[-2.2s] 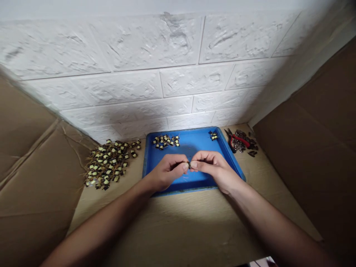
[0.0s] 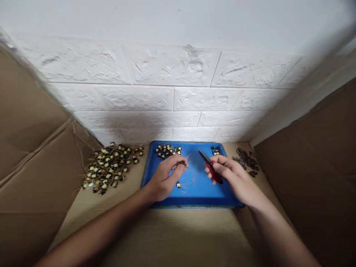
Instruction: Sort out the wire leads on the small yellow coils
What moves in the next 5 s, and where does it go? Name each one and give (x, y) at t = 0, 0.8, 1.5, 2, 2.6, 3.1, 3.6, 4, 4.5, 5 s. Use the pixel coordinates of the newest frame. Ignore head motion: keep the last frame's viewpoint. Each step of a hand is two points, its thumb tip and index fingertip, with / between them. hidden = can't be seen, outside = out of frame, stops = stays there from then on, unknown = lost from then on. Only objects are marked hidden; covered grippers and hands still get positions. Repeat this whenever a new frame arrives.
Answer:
red-handled needle-nose pliers: (211, 167) (204, 173) (206, 173) (207, 175) (208, 172) (207, 172) (207, 173) stops
small yellow coil with wire leads: (183, 163) (186, 165) (188, 166) (189, 170) (188, 164) (188, 166) (189, 167) (189, 166) (188, 166) (189, 169)
left hand: (185, 166)/(189, 169) (188, 169)/(190, 173) (189, 169)/(189, 174) (190, 172)/(190, 179) (189, 167)/(193, 171) (190, 168)/(194, 173) (190, 169)/(194, 172) (190, 168)/(193, 170) (189, 170)/(193, 163) (189, 171)/(192, 169)
right hand: (213, 162)/(211, 166) (203, 172)/(203, 180) (203, 174)/(195, 172) (204, 174)/(203, 187) (206, 173)/(200, 173) (205, 174)/(199, 173) (206, 175)/(203, 179) (205, 175)/(200, 176) (204, 174)/(200, 180) (205, 176)/(211, 192)

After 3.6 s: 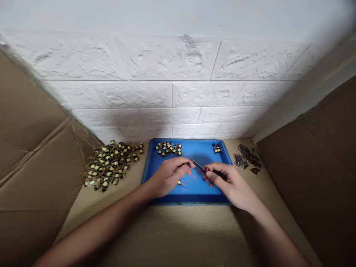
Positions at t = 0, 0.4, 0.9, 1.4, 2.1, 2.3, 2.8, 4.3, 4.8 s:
left hand: (189, 166)/(193, 169) (189, 165)/(192, 167) (189, 168)/(193, 160) (188, 168)/(192, 166) (188, 164)/(190, 160) (188, 165)/(190, 160) (188, 168)/(192, 162) (189, 169)/(191, 165) (188, 161)/(186, 159)
right hand: (206, 172)/(202, 176) (204, 172)/(199, 174) (204, 172)/(199, 177) (205, 173)/(211, 189) (204, 171)/(200, 178) (203, 171)/(201, 179) (203, 173)/(206, 186) (203, 174)/(206, 188) (209, 171)/(198, 156)

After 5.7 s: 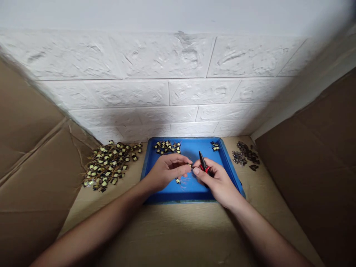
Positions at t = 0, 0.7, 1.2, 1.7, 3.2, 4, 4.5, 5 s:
red-handled needle-nose pliers: (205, 166) (205, 168) (206, 169) (205, 168) (206, 168) (209, 168) (211, 164) (209, 176)
small yellow coil with wire leads: (191, 166) (192, 170) (192, 171) (192, 172) (193, 174) (191, 172) (184, 167) (190, 172)
left hand: (190, 168)/(191, 165) (191, 170)/(192, 169) (192, 171)/(193, 171) (193, 171)/(193, 172) (193, 178)/(187, 183) (191, 174)/(189, 184) (186, 167)/(179, 179) (190, 171)/(188, 182)
right hand: (194, 168)/(195, 171) (193, 171)/(195, 174) (193, 172)/(196, 174) (195, 171)/(196, 174) (196, 169)/(194, 169) (197, 168)/(200, 172) (204, 166)/(202, 165) (193, 174)/(193, 174)

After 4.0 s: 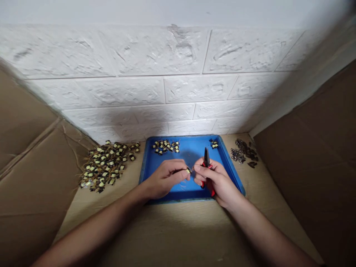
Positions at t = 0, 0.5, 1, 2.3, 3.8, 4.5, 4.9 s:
red-handled needle-nose pliers: (207, 167) (210, 163) (207, 175) (209, 176) (208, 180) (210, 171) (211, 178)
small yellow coil with wire leads: (189, 171) (182, 166) (188, 171) (187, 172) (187, 177) stops
left hand: (189, 173)/(187, 183) (183, 166)/(177, 178) (188, 170)/(186, 181) (187, 171)/(182, 183) (188, 175)/(175, 183) (189, 177)/(176, 185) (188, 176)/(181, 188)
right hand: (194, 167)/(198, 171) (202, 164)/(200, 163) (191, 173)/(191, 173) (195, 170)/(193, 171) (201, 180)/(190, 176) (193, 169)/(190, 166) (191, 175)/(191, 176)

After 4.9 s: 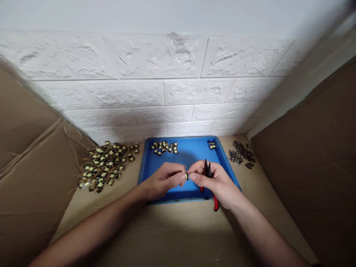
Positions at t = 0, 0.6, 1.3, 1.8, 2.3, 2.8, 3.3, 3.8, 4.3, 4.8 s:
small yellow coil with wire leads: (186, 177) (187, 176) (187, 177) (186, 174) (185, 167) (186, 169) (188, 175) stops
left hand: (186, 176)/(179, 188) (186, 175)/(182, 188) (187, 175)/(181, 188) (188, 175)/(175, 184) (184, 167)/(180, 179) (184, 168)/(182, 180) (186, 173)/(176, 182) (188, 172)/(183, 185) (188, 174)/(180, 187) (188, 173)/(178, 183)

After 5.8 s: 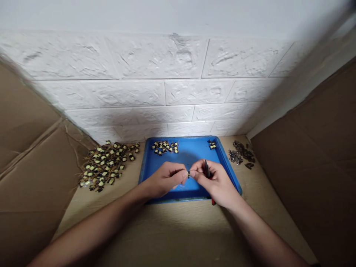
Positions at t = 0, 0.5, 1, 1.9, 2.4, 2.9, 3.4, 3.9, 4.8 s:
red-handled needle-nose pliers: (207, 174) (211, 184) (210, 174) (210, 175) (207, 176) (207, 179) (211, 175) (211, 175) (209, 177)
left hand: (188, 173)/(182, 186) (189, 176)/(177, 186) (190, 175)/(182, 186) (187, 169)/(184, 182) (187, 168)/(185, 181) (186, 170)/(184, 183) (187, 168)/(188, 176) (187, 168)/(189, 176) (186, 167)/(187, 178)
right hand: (191, 172)/(193, 177) (198, 179)/(192, 179) (192, 174)/(194, 177) (194, 174)/(192, 170) (192, 170)/(192, 177) (192, 173)/(195, 178) (197, 167)/(197, 169) (196, 167)/(196, 170) (193, 168)/(196, 174)

